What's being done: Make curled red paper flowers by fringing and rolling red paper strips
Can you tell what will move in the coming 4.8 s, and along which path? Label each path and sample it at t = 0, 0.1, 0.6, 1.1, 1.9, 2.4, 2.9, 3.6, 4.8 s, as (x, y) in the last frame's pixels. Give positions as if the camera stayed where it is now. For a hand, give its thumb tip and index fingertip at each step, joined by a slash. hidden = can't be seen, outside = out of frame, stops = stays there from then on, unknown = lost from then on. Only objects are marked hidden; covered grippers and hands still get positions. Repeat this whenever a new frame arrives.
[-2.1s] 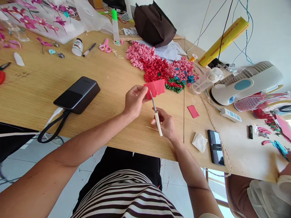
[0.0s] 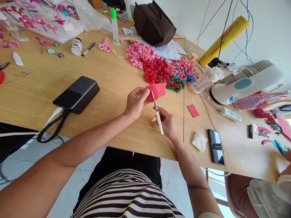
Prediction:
fringed red paper strip: (156, 91) (156, 91) (157, 92) (158, 92) (158, 92) (154, 89) (145, 85) (144, 91) (145, 91)
white-handled scissors: (157, 113) (157, 113) (158, 113) (158, 113) (158, 113) (156, 115) (160, 112) (161, 112) (167, 110)
left hand: (152, 86)/(145, 93) (152, 86)/(145, 93) (153, 87)/(146, 94) (153, 87)/(147, 94) (153, 88)/(147, 93) (150, 84)/(143, 89) (140, 83)/(136, 85) (139, 87)/(138, 88) (142, 84)/(137, 88)
right hand: (149, 116)/(151, 109) (149, 117)/(151, 110) (150, 117)/(152, 109) (150, 116)/(152, 109) (150, 116)/(152, 109) (147, 119)/(150, 110) (154, 113)/(155, 107) (156, 111)/(155, 107) (163, 105)/(160, 106)

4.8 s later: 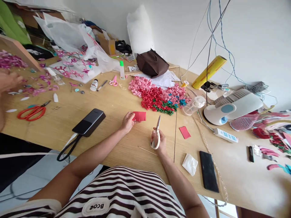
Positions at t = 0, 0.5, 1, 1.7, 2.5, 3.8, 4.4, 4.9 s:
fringed red paper strip: (140, 116) (140, 117) (140, 118) (140, 118) (145, 120) (145, 121) (145, 120) (147, 113)
white-handled scissors: (157, 133) (157, 132) (157, 133) (157, 132) (157, 133) (157, 132) (157, 132) (151, 137)
left hand: (137, 112)/(134, 114) (137, 113)/(134, 115) (138, 113)/(135, 115) (138, 114)/(135, 116) (142, 119)/(139, 119) (142, 119)/(139, 120) (142, 118)/(139, 119) (142, 112)/(139, 113)
right hand: (153, 130)/(152, 129) (153, 129)/(152, 129) (153, 129)/(152, 128) (153, 129)/(152, 129) (153, 129)/(152, 128) (153, 129)/(153, 128) (153, 129)/(152, 128) (146, 140)/(145, 132)

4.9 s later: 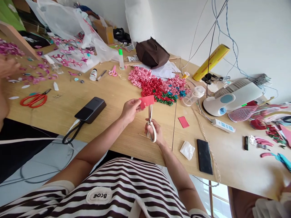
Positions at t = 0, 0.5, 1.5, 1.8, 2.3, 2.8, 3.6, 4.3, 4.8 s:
white-handled scissors: (151, 124) (146, 126) (147, 125) stops
right hand: (147, 125)/(145, 120) (141, 130)/(140, 124) (139, 129)/(143, 123) (139, 129)/(143, 123) (140, 129)/(143, 123) (140, 129)/(143, 123) stops

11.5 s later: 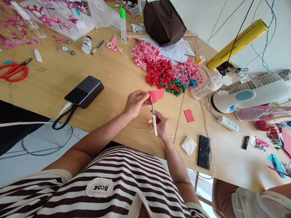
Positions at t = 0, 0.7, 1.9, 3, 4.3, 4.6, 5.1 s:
fringed red paper strip: (156, 96) (157, 97) (157, 97) (152, 91) (154, 93) stops

